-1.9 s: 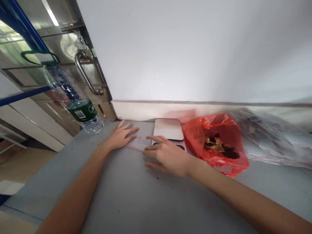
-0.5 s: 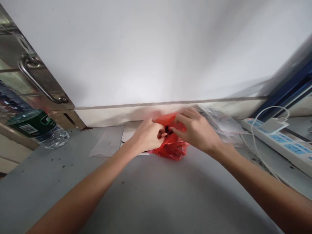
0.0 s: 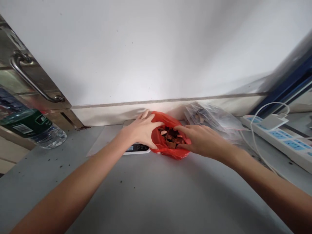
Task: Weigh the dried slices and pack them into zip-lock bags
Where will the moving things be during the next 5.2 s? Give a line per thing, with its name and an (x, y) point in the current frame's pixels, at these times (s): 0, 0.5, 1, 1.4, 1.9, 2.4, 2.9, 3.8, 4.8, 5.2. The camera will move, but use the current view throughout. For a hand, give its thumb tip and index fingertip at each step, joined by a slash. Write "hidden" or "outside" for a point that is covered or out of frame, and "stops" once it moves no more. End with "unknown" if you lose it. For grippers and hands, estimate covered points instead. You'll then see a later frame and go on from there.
red plastic bag of dried slices: (170, 136) (173, 139) (176, 138) (178, 139) (172, 140) stops
clear zip-lock bag: hidden hidden (214, 119) (214, 116) (142, 125) (125, 132) (125, 135) (129, 131) (164, 112) (174, 110)
left hand: (158, 149)/(162, 130) (162, 143)/(152, 145) (174, 131)/(172, 133) (174, 122)/(179, 119) (123, 120)/(123, 127) (114, 131)/(115, 130) (139, 150)/(136, 151) (122, 140)/(124, 148) (153, 97)/(149, 102) (176, 96)/(172, 101)
right hand: (180, 141)/(175, 135) (187, 142)/(174, 128) (214, 107)/(209, 103) (222, 101)/(218, 104) (144, 104)/(151, 116) (129, 140)/(145, 140) (127, 146)/(137, 146) (143, 135)/(145, 135) unknown

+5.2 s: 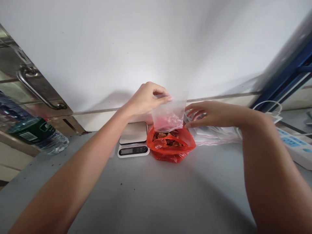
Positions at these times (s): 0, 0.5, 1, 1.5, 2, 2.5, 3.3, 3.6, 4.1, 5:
clear zip-lock bag: (169, 113) (151, 104) (92, 127) (101, 146) stops
clear zip-lock bag: hidden hidden hidden hidden hidden (197, 116) (198, 120) (202, 109) (141, 118) (139, 136)
left hand: (170, 100)/(167, 105) (133, 90)/(134, 97) (82, 132)/(85, 135) (101, 142)/(105, 142) (109, 135)/(116, 131) (169, 152)/(175, 159) (164, 127)/(166, 130) (170, 125)/(169, 111) (129, 104)/(127, 113) (148, 132)/(145, 144)
right hand: (184, 127)/(180, 120) (159, 114)/(166, 112) (106, 129)/(103, 132) (104, 159)/(107, 161) (117, 147)/(118, 152) (177, 133)/(176, 143) (199, 114)/(202, 119) (205, 100)/(201, 105) (153, 120)/(163, 125) (140, 132)/(153, 134)

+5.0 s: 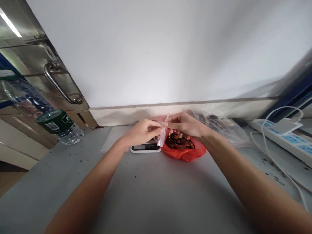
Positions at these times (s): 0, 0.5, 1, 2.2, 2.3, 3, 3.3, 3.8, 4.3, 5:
clear zip-lock bag: (158, 131) (158, 125) (164, 112) (194, 109) (191, 107) (149, 119) (115, 113) (116, 138) stops
left hand: (165, 129)/(160, 140) (149, 122)/(148, 129) (150, 107)/(151, 106) (188, 93)/(191, 98) (185, 89)/(188, 95) (133, 105)/(129, 118) (102, 120)/(102, 129) (106, 131)/(107, 137) (118, 126)/(122, 128) (189, 135)/(192, 141)
right hand: (159, 128)/(168, 131) (170, 124)/(168, 124) (168, 127)/(164, 96) (200, 129)/(198, 129) (200, 128)/(194, 128) (160, 113)/(166, 116) (129, 110)/(127, 113) (111, 155)/(114, 155) (159, 119)/(157, 119) (213, 119)/(207, 116)

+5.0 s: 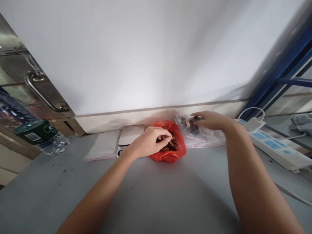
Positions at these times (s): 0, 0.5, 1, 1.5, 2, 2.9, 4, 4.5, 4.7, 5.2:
clear zip-lock bag: (191, 125) (171, 128) (148, 124) (145, 131) (142, 134) (143, 129) (142, 119) (160, 123) (162, 122) (167, 114)
left hand: (169, 138)/(172, 144) (158, 124)/(157, 118) (130, 111)/(129, 117) (150, 131)/(146, 134) (146, 132)/(141, 141) (137, 122)/(137, 127) (131, 111)/(133, 117) (150, 109)/(151, 108) (159, 109)/(161, 110) (168, 103)/(169, 103)
right hand: (193, 122)/(189, 119) (169, 126)/(171, 118) (156, 131)/(160, 133) (147, 133)/(155, 134) (142, 133)/(153, 137) (152, 127)/(151, 128) (147, 131)/(142, 105) (178, 123)/(181, 127) (179, 128)/(176, 127) (173, 127)/(177, 129)

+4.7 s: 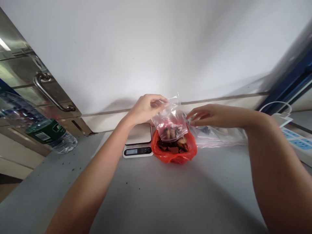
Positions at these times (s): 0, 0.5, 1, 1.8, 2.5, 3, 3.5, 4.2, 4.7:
clear zip-lock bag: (169, 120) (176, 111) (166, 114) (101, 120) (109, 146) (105, 144) stops
clear zip-lock bag: hidden hidden hidden hidden hidden (201, 125) (201, 125) (197, 127) (167, 132)
left hand: (167, 106)/(169, 106) (177, 99)/(178, 99) (159, 104)/(160, 103) (91, 129)/(94, 137) (102, 148)/(101, 142) (142, 139)/(148, 140) (172, 142)/(179, 142) (166, 140)/(169, 143) (157, 125)/(157, 115)
right hand: (189, 126)/(185, 125) (182, 125)/(187, 127) (175, 116)/(181, 120) (113, 118)/(110, 117) (108, 164)/(106, 163) (181, 114)/(180, 115) (196, 127)/(193, 115) (195, 124)/(193, 119) (168, 130)/(171, 117)

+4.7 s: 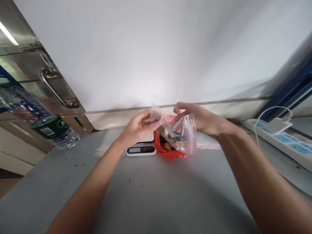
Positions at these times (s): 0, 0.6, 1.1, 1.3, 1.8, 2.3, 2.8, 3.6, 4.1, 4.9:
clear zip-lock bag: (175, 131) (151, 129) (150, 133) (150, 133) (149, 130) (151, 127) (172, 111) (173, 119) (185, 103) (126, 118)
left hand: (163, 124)/(162, 114) (145, 117)/(138, 120) (160, 133)/(156, 138) (158, 132)/(155, 142) (145, 128)/(146, 133) (144, 114)/(147, 113) (152, 110)/(155, 113) (166, 106)/(170, 107) (172, 91)/(175, 90) (97, 126)/(98, 132)
right hand: (174, 129)/(176, 116) (165, 136)/(169, 135) (155, 132)/(167, 133) (150, 131)/(163, 134) (155, 133)/(168, 132) (155, 135)/(148, 118) (171, 126)/(164, 91) (200, 128)/(192, 125) (187, 127)/(187, 125) (140, 110)/(142, 113)

